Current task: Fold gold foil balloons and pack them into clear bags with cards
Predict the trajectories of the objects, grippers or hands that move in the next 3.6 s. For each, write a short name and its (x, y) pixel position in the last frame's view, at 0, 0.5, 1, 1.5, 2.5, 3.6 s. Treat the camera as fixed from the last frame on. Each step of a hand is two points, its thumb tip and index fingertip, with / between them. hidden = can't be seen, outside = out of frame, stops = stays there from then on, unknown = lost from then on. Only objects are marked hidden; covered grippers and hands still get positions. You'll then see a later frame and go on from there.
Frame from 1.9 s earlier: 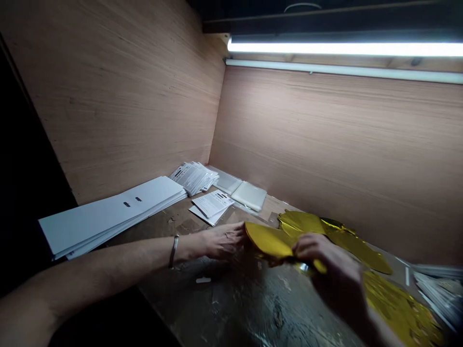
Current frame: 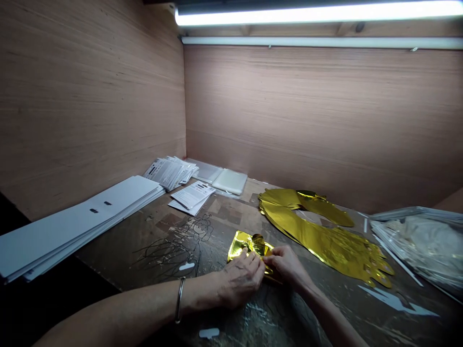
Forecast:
gold foil balloon: (250, 253) (251, 251) (251, 249) (251, 251) (257, 251) (270, 252)
left hand: (254, 284)/(263, 272) (251, 274)/(262, 272) (245, 264)/(254, 269) (247, 273)/(242, 279) (251, 260)/(244, 261) (256, 260)/(255, 260)
right hand: (267, 256)/(268, 265) (276, 271)/(254, 258) (275, 280)/(264, 267) (269, 269)/(265, 269) (274, 262)/(271, 269) (283, 263)/(279, 270)

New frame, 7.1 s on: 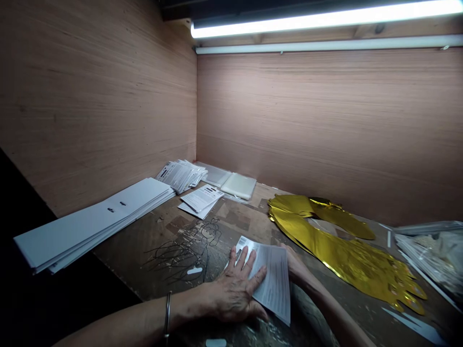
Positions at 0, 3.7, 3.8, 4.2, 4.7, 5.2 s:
white printed folding card: (264, 277) hidden hidden (299, 241) (290, 260) (279, 282)
clear plastic bag: hidden (243, 185) (244, 182) (250, 224) (254, 231) (255, 234)
left hand: (267, 318)/(268, 267) (239, 171)/(236, 171) (242, 174)/(239, 176) (245, 226)/(243, 224) (253, 229)/(247, 229) (244, 228)/(242, 233)

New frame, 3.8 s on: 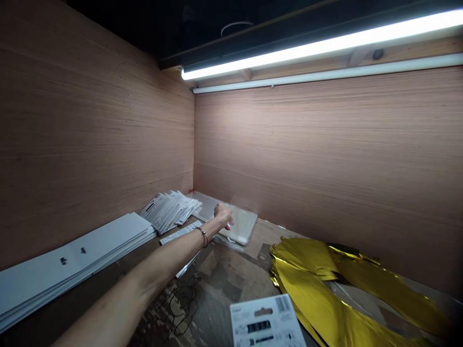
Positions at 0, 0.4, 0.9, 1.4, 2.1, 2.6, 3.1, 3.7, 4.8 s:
clear plastic bag: (239, 222) (237, 295) (240, 315) (237, 326) (243, 306) (246, 328) outside outside hidden
left hand: (235, 212)/(233, 213) (229, 299)/(227, 294) (239, 308)/(229, 311) (223, 308)/(218, 322) (230, 322)/(227, 325) outside/(245, 340) outside outside unknown

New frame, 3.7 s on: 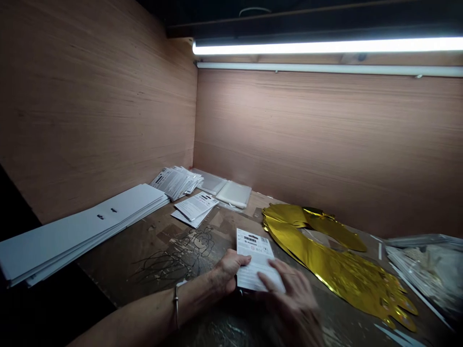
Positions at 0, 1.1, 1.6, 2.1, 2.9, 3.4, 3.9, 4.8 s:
clear plastic bag: (257, 260) hidden (259, 263) (257, 257) (256, 260) (255, 264) (255, 272) (254, 276)
thin white straw: hidden hidden (428, 299) (430, 298) (284, 275) (286, 283) hidden hidden
right hand: (267, 289)/(264, 279) (301, 272)/(302, 257) (445, 317)/(449, 325) (444, 322)/(435, 317) (295, 278)/(287, 285) (290, 282)/(288, 281) (288, 297)/(290, 294) (291, 303)/(288, 304)

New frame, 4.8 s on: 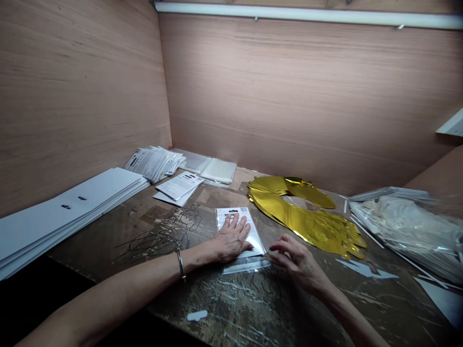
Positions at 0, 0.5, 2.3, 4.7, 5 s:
white printed folding card: (239, 233) (240, 236) (246, 249) hidden (187, 185)
clear plastic bag: (241, 240) (240, 243) (247, 257) hidden (187, 185)
gold foil balloon: (304, 220) (304, 220) (304, 220) (284, 205) (297, 205)
left hand: (253, 247)/(250, 226) (253, 250)/(251, 230) (259, 270)/(260, 257) unknown
right hand: (272, 255)/(270, 257) (267, 273)/(266, 279) (320, 329)/(299, 303) (281, 190)/(279, 195) (279, 214)/(273, 218)

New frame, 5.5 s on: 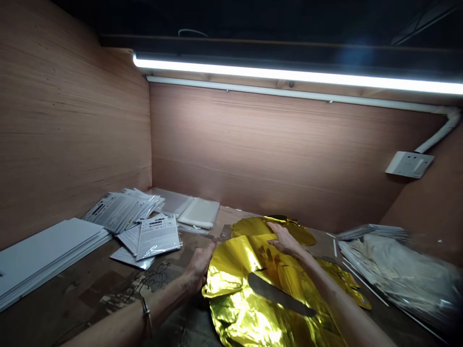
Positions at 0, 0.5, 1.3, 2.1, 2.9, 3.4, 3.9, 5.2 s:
gold foil balloon: (271, 289) (267, 282) (263, 289) (263, 329) outside outside (218, 307) (247, 336)
right hand: (269, 240)/(267, 224) (272, 233)/(273, 234) (285, 333)/(276, 328) (289, 265)/(288, 253) unknown

